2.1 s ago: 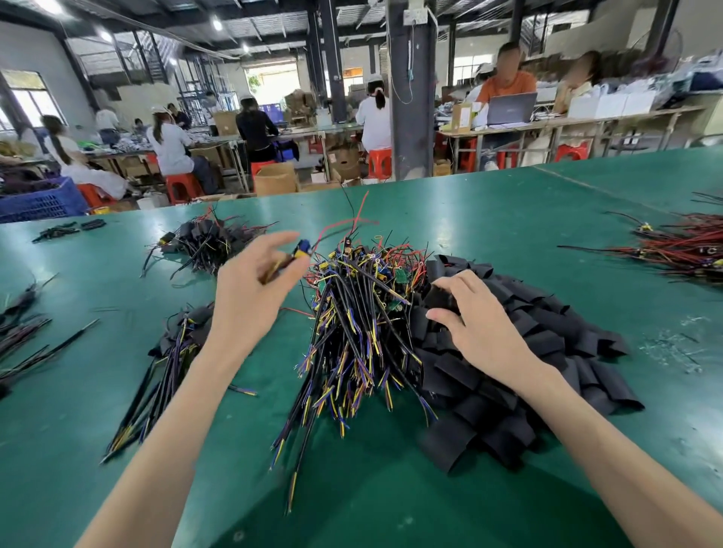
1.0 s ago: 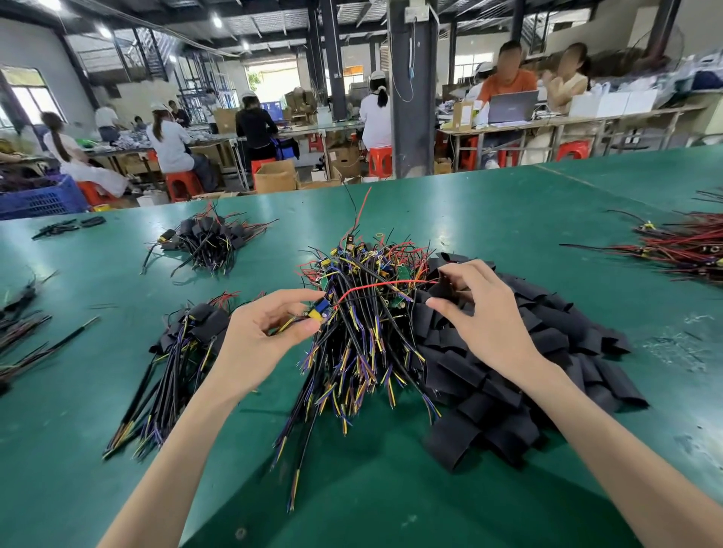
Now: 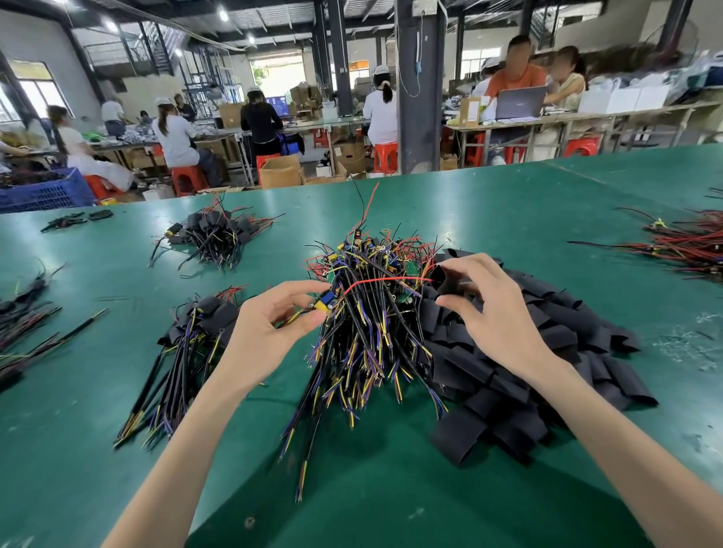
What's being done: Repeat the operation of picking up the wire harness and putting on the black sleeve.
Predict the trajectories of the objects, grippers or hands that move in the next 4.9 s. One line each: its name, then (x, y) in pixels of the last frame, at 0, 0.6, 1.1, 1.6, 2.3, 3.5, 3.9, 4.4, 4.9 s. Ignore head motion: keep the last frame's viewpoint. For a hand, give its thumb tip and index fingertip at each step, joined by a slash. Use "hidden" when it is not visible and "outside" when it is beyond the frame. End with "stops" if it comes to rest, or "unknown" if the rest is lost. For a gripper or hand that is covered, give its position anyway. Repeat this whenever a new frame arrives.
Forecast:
wire harness with red lead: (322, 303) (361, 326) (363, 341) (357, 342) (335, 315) hidden hidden hidden hidden
black sleeve: (445, 281) (397, 323) (387, 340) (386, 347) (357, 312) hidden hidden hidden hidden
wire harness with red lead: hidden hidden hidden hidden hidden (359, 235) (367, 171) (335, 148) (304, 298)
black sleeve: hidden hidden hidden hidden hidden (481, 291) (472, 287) (469, 284) (450, 298)
left hand: (324, 315)/(329, 288) (359, 337)/(365, 315) (371, 352)/(363, 337) (363, 351)/(364, 336) (327, 314)/(338, 295) (361, 239)/(357, 247) (368, 178)/(374, 174) (343, 145)/(360, 147) (316, 295)/(320, 296)
right hand: (439, 297)/(437, 266) (394, 338)/(389, 298) (387, 351)/(378, 320) (382, 355)/(375, 332) (417, 300)/(416, 285) (458, 290)/(467, 285) (453, 293)/(453, 275) (453, 295)/(458, 268) (436, 312)/(439, 283)

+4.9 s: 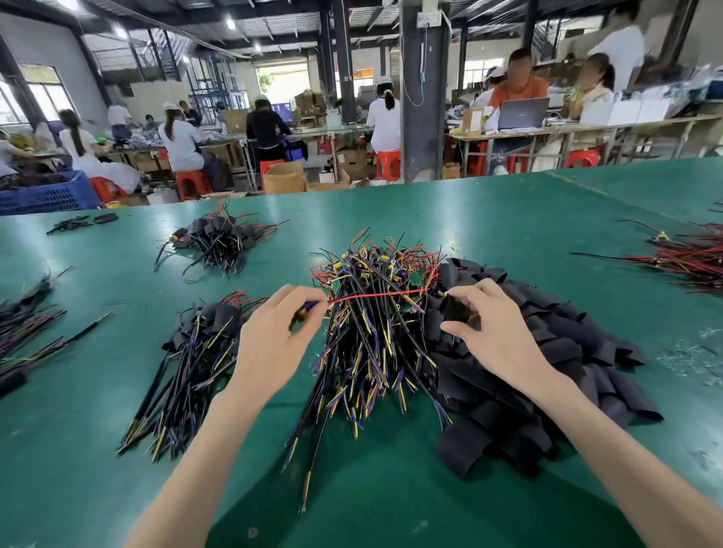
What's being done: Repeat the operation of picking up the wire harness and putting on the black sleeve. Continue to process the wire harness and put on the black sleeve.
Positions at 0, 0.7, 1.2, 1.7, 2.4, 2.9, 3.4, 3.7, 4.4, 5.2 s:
wire harness with red lead: (310, 306) (320, 316) (333, 325) (338, 332) (359, 332) (368, 340) (379, 336) (384, 349) (381, 356) (378, 348)
black sleeve: (454, 308) (449, 305) (452, 303) (458, 294) (425, 323) (403, 339) (405, 338) (406, 346) (406, 359) (401, 349)
left hand: (321, 304)/(325, 305) (334, 310)/(339, 304) (346, 323)/(353, 314) (351, 327)/(358, 320) (361, 346)/(362, 317) (373, 352)/(377, 332) (375, 346)/(375, 336) (382, 355)/(381, 346) (383, 365)/(376, 346) (378, 352)/(372, 340)
right hand: (440, 323)/(443, 293) (436, 323)/(440, 293) (438, 319)/(442, 289) (444, 312)/(444, 279) (425, 336)/(417, 303) (404, 360)/(395, 323) (405, 354)/(397, 326) (401, 360)/(392, 332) (395, 374)/(385, 343) (394, 364)/(385, 337)

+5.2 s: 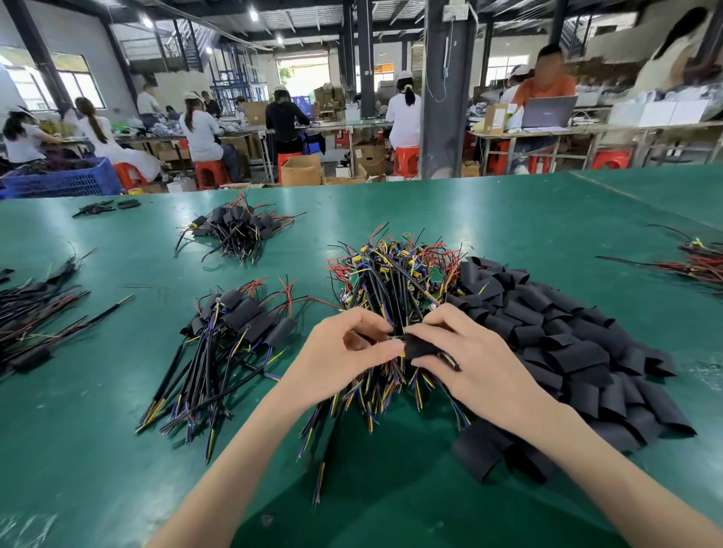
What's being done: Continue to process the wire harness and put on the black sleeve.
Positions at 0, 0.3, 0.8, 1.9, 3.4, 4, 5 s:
wire harness with red lead: (398, 343) (399, 341) (396, 346) (370, 325) hidden hidden hidden
black sleeve: (421, 346) (421, 340) (414, 345) (386, 324) hidden hidden hidden
wire harness with red lead: hidden hidden hidden hidden hidden (392, 237) (328, 258)
left hand: (397, 347)/(392, 335) (387, 338)/(387, 349) (394, 342)/(393, 354) (365, 322)/(372, 327) (296, 307)/(273, 281) (372, 218)/(383, 233) (342, 259)/(329, 259)
right hand: (413, 360)/(405, 332) (409, 355)/(404, 315) (408, 355)/(399, 319) (403, 354)/(392, 305) (428, 297)/(426, 310) (424, 275)/(419, 280) (485, 327)/(478, 301)

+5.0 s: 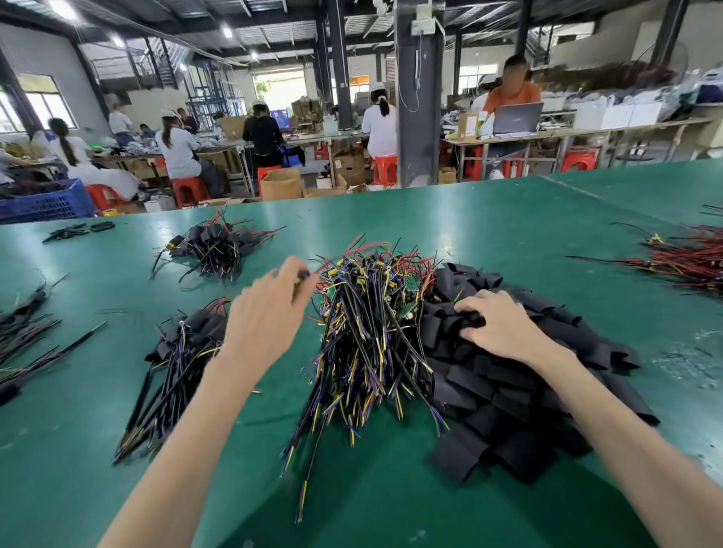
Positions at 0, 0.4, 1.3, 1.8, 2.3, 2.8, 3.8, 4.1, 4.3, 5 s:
wire harness with red lead: (303, 275) (298, 309) (314, 319) (316, 320) (359, 330) (368, 335) (367, 348) (367, 342) (370, 345) (367, 352)
black sleeve: (471, 319) (473, 316) (428, 308) (421, 304) (393, 330) (392, 333) (387, 345) (390, 341) (390, 345) (381, 356)
left hand: (316, 275)/(303, 275) (301, 316)/(314, 302) (321, 317)/(325, 325) (324, 319)/(324, 324) (357, 343)/(365, 305) (362, 345)/(364, 321) (369, 358)/(376, 322) (361, 345)/(361, 326) (361, 347)/(362, 347) (365, 351)/(371, 347)
right hand: (462, 332)/(454, 307) (461, 330)/(461, 309) (421, 323)/(410, 301) (416, 319)/(402, 295) (387, 341)/(387, 314) (385, 345)/(381, 313) (381, 357)/(371, 327) (380, 350)/(372, 320) (380, 354)/(373, 325) (372, 371)/(361, 330)

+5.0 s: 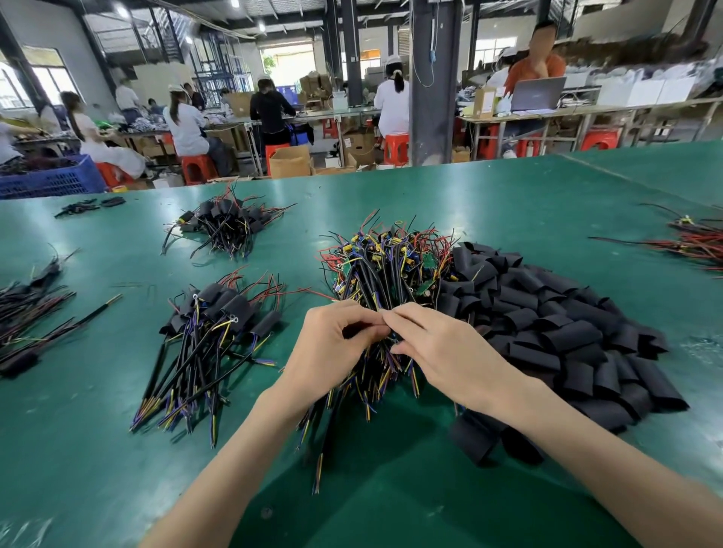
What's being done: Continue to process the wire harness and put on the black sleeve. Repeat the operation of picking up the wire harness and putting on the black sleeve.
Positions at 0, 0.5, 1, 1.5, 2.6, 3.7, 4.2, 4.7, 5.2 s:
wire harness with red lead: (384, 329) (212, 252) (212, 305) hidden hidden hidden hidden hidden hidden
black sleeve: (399, 333) (229, 241) (227, 298) hidden hidden hidden hidden hidden hidden
wire harness with red lead: hidden hidden hidden hidden (376, 198) (325, 89) (308, 280) (317, 284) (321, 286)
black sleeve: hidden hidden hidden hidden hidden hidden (487, 296) (449, 294) (441, 291)
left hand: (382, 327)/(388, 323) (211, 259)/(215, 249) (212, 318)/(206, 307) (251, 298)/(245, 291) (374, 206)/(360, 189) (322, 113)/(337, 99) (327, 279)/(331, 278) (331, 283)/(334, 282) (332, 284)/(333, 283)
right hand: (389, 348)/(378, 306) (443, 280)/(436, 264) (475, 314)/(469, 283) (477, 310)/(474, 294) (471, 320)/(467, 305) (469, 309)/(479, 297) (484, 302)/(493, 285) (438, 308)/(437, 280) (425, 308)/(424, 282)

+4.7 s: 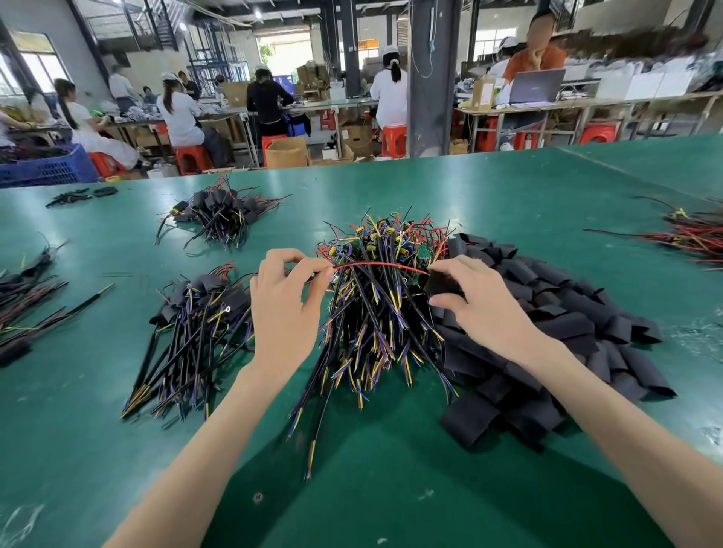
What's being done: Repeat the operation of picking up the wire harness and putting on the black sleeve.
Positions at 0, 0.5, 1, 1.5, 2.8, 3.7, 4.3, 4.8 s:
wire harness with red lead: (311, 272) (314, 274) (326, 280) (374, 296) (379, 296) (349, 280) (195, 297) (199, 296)
black sleeve: (443, 284) (434, 280) (435, 279) (405, 296) (406, 300) (374, 276) (202, 283) (203, 282)
left hand: (324, 271)/(327, 271) (325, 272)/(326, 271) (336, 280)/(342, 272) (374, 305)/(379, 275) (375, 298)/(369, 282) (349, 279)/(347, 281) (193, 310)/(173, 301) (344, 237)/(331, 255)
right hand: (432, 297)/(431, 269) (418, 297)/(418, 272) (427, 294)/(427, 265) (410, 314)/(404, 281) (409, 312)/(400, 289) (441, 260)/(440, 244) (504, 296)/(519, 285) (497, 296)/(513, 275)

